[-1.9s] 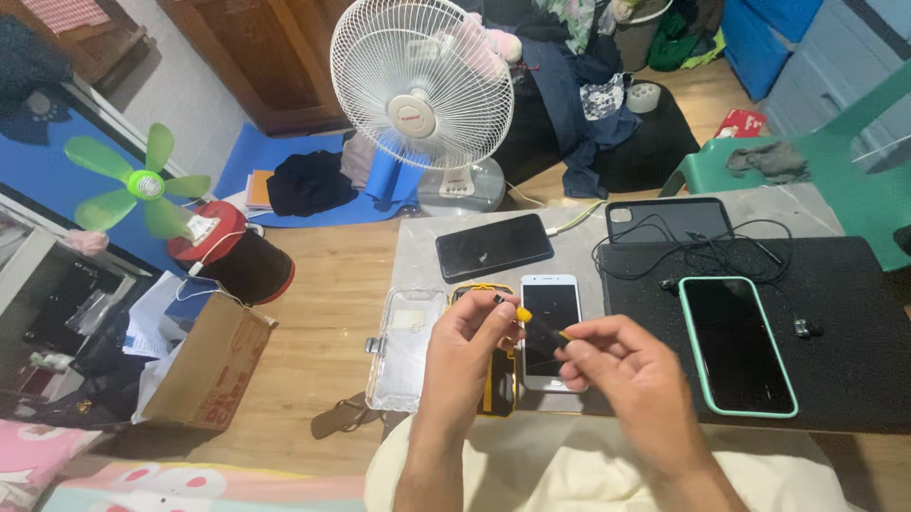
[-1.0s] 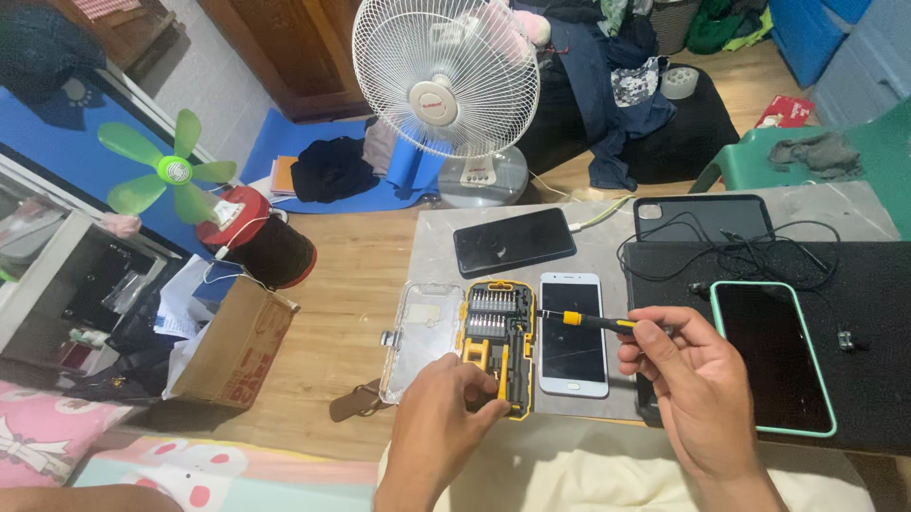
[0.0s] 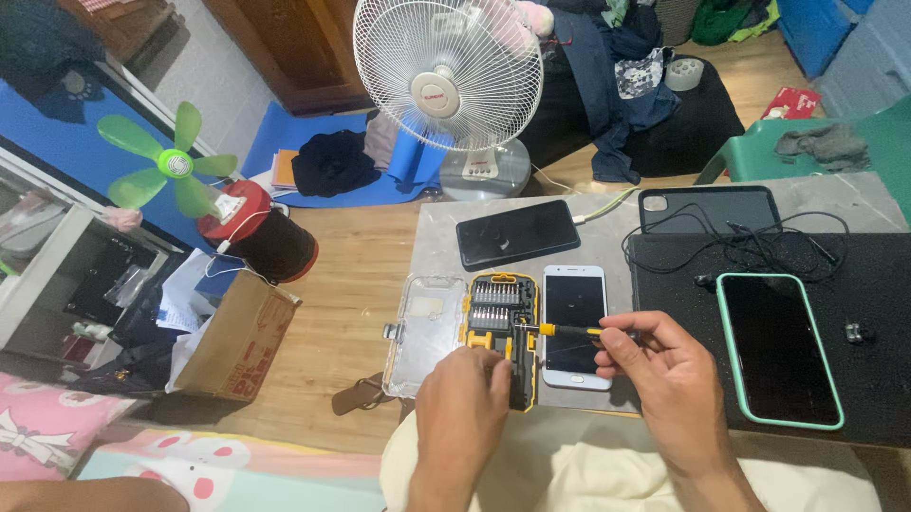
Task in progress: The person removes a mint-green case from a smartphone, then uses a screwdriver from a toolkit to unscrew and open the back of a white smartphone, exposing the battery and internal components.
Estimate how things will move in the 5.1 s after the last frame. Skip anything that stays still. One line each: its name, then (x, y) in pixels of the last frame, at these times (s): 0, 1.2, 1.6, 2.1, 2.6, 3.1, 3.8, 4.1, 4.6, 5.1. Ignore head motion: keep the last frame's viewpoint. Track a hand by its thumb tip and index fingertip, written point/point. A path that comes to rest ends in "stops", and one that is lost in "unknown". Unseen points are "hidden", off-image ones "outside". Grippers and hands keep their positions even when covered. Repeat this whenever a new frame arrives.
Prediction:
black and yellow screwdriver: (581, 331) (582, 312) (585, 316) (586, 321) (588, 326) (588, 329) (584, 327) (593, 321) stops
left hand: (507, 362)/(500, 363) (464, 323)/(462, 310) (488, 328)/(487, 311) (478, 312)/(475, 299) (482, 304)/(480, 290) (485, 306)/(484, 295) (483, 302)/(483, 292) (477, 292)/(472, 293) stops
right hand: (610, 335)/(602, 324) (611, 317)/(610, 302) (612, 314)/(609, 301) (611, 318)/(610, 306) (617, 321)/(614, 309) (615, 329)/(612, 317) (609, 327)/(608, 315) (618, 322)/(619, 311) stops

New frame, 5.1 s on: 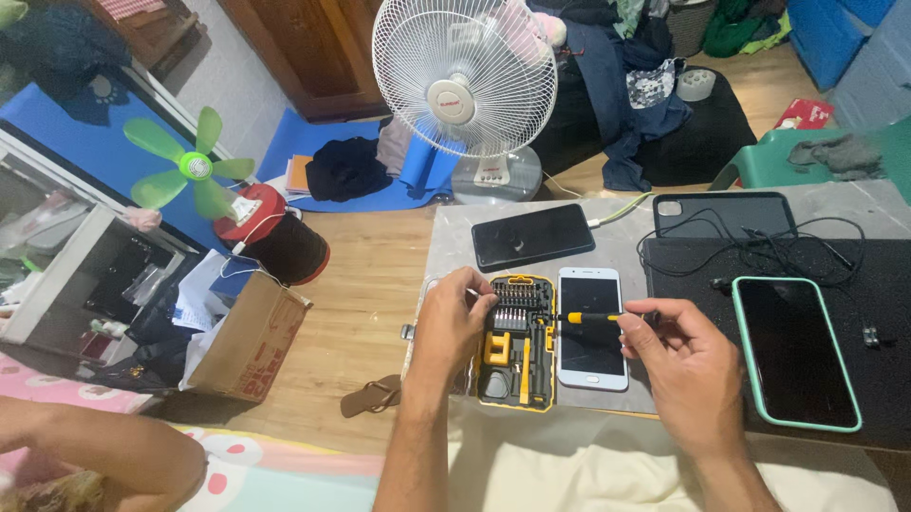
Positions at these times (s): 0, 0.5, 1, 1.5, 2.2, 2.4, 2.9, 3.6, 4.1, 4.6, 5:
black and yellow screwdriver: (605, 317) (602, 315) (604, 321) (604, 324) (596, 324) (593, 317) (578, 288) (573, 303) (575, 305) (573, 309) (564, 301)
left hand: (493, 297)/(485, 295) (500, 303)/(499, 282) (505, 308)/(499, 282) (502, 306)/(492, 270) (499, 304)/(496, 290) (495, 294)/(497, 290) (513, 290)/(518, 284) (511, 294)/(513, 291) (518, 302)/(527, 288) (494, 288)/(503, 286) (502, 286)/(500, 283)
right hand: (626, 323)/(629, 311) (619, 320)/(625, 305) (626, 328)/(629, 313) (624, 330)/(627, 316) (614, 329)/(618, 314) (609, 322)/(614, 308) (580, 284)/(583, 272) (575, 286)/(576, 273) (576, 290)/(575, 277) (575, 293)/(574, 279) (563, 285)/(563, 271)

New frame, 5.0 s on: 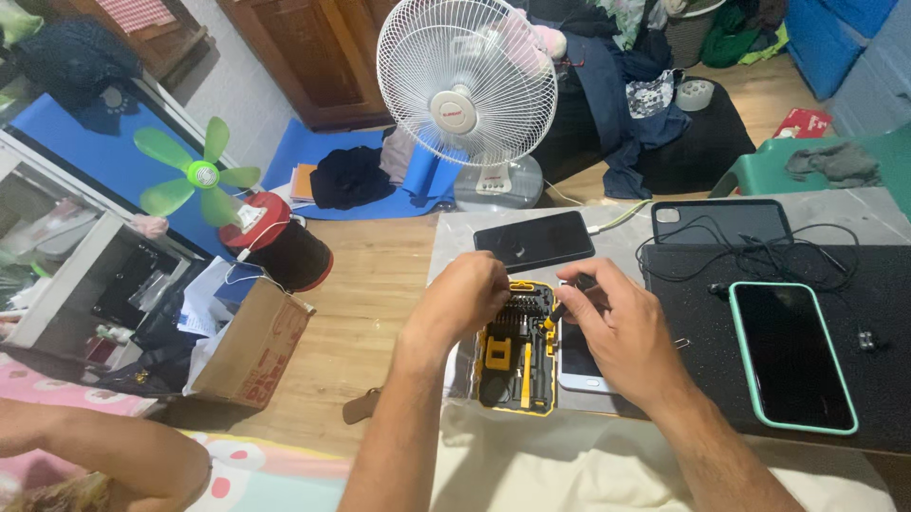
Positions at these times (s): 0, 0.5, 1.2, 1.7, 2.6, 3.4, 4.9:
black and yellow screwdriver: (564, 307) (556, 315) (541, 287) (533, 283) (521, 278) hidden hidden
left hand: (504, 293)/(501, 290) (499, 291)/(500, 287) (503, 304)/(497, 286) (505, 305)/(488, 275) (506, 307)/(487, 274) (509, 327)/(499, 278) (505, 333)/(492, 310)
right hand: (563, 291)/(563, 278) (552, 285)/(555, 272) (526, 287)/(529, 281) (521, 281)/(528, 277) (511, 293)/(516, 282) (529, 336)/(546, 321) (527, 339)/(545, 326)

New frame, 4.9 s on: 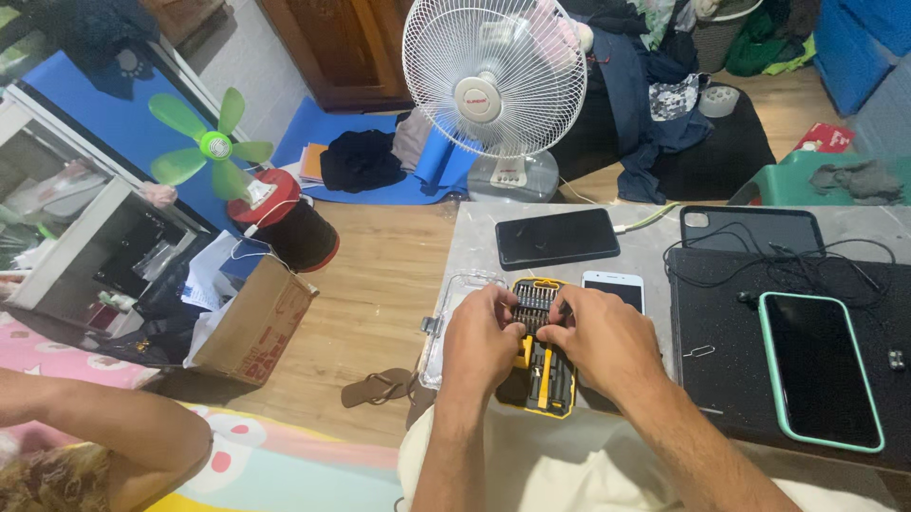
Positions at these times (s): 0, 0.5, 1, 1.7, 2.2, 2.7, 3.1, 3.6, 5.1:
black and yellow screwdriver: hidden (584, 301) (605, 297) (536, 309) (524, 303) (511, 304) (510, 305) (517, 297) (534, 300)
right hand: (543, 334)/(562, 323) (586, 270)/(581, 283) (577, 289)/(572, 293) (534, 329)/(541, 310) (530, 329)/(538, 309) (537, 318)/(541, 303) (532, 318)/(539, 303) (539, 319)/(541, 303) (543, 321)/(550, 304)

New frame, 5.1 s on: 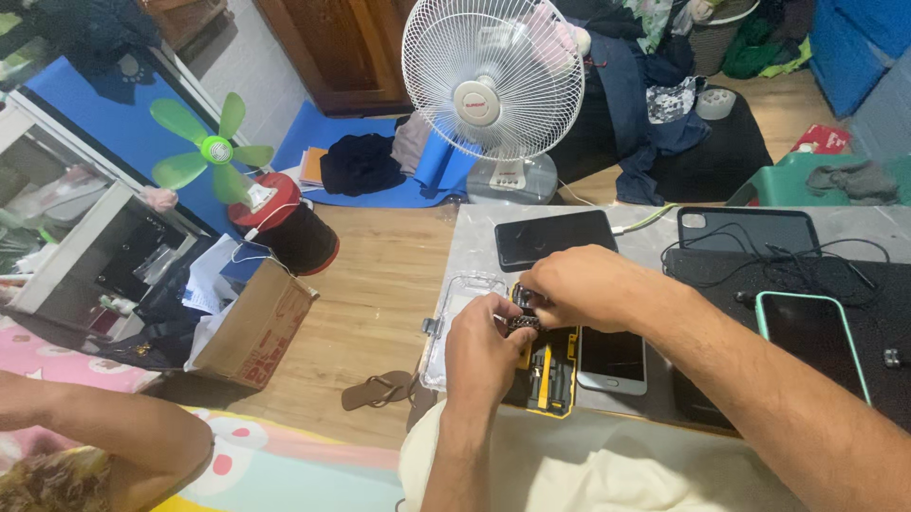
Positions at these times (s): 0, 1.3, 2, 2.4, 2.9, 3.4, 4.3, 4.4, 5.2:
black and yellow screwdriver: (532, 299) (560, 310) (558, 308) (557, 305) (553, 308) (575, 287) (634, 317) (637, 319) (705, 324)
left hand: (531, 334)/(512, 319) (535, 319)/(531, 311) (536, 315)/(529, 311) (525, 324)/(527, 302) (521, 324)/(524, 295) (524, 328)/(525, 308) (589, 339)/(583, 316) (589, 335)/(585, 317) (586, 321)/(585, 306)
right hand: (541, 319)/(548, 302) (560, 330)/(564, 315) (551, 322)/(555, 313) (548, 320)/(556, 312) (554, 323)/(560, 317) (567, 301)/(562, 295) (589, 324)/(592, 332) (592, 322)/(585, 331) (756, 307)/(715, 307)

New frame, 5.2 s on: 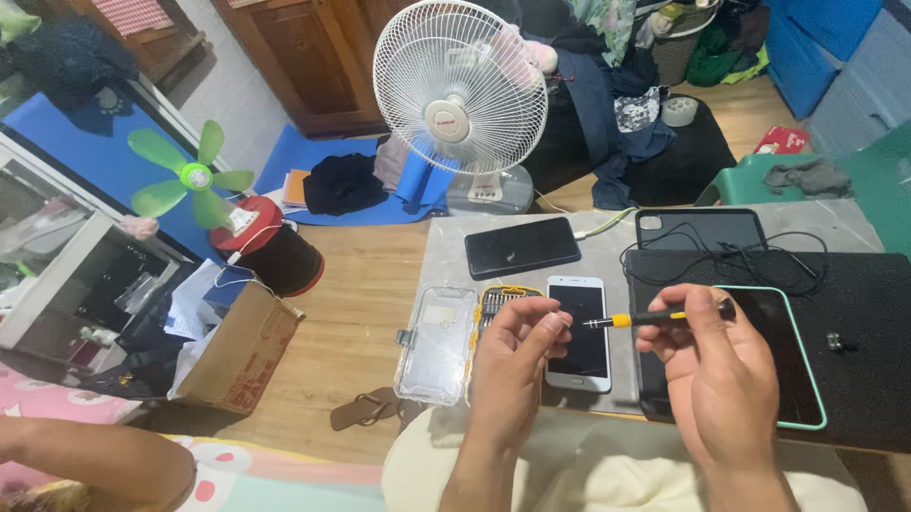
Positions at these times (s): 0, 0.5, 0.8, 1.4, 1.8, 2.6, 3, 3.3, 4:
black and yellow screwdriver: (663, 316) (659, 318) (657, 321) (656, 317) (661, 308) (699, 289) (707, 292) (713, 295) (739, 297)
white smartphone: (578, 334) (578, 334) (578, 334) (578, 334) (578, 334) (612, 311) (630, 307) (640, 301) (596, 310)
small metal screwdriver bit: (559, 313) (573, 317) (574, 319) (573, 320) (576, 318) (615, 284) (622, 289) (627, 292) (645, 290)
left hand: (553, 320)/(553, 305) (558, 321)/(556, 311) (560, 323)/(558, 312) (568, 327)/(567, 317) (575, 329)/(573, 313) (613, 328)/(553, 275) (623, 325)/(565, 271) (624, 324)/(572, 259) (547, 270)/(574, 275)
right hand: (707, 297)/(672, 300) (708, 302)/(677, 302) (704, 304)/(675, 301) (689, 315)/(684, 292) (688, 312)/(691, 283) (707, 294)/(719, 271) (715, 300)/(725, 274) (722, 302)/(731, 276) (764, 302)/(762, 280)

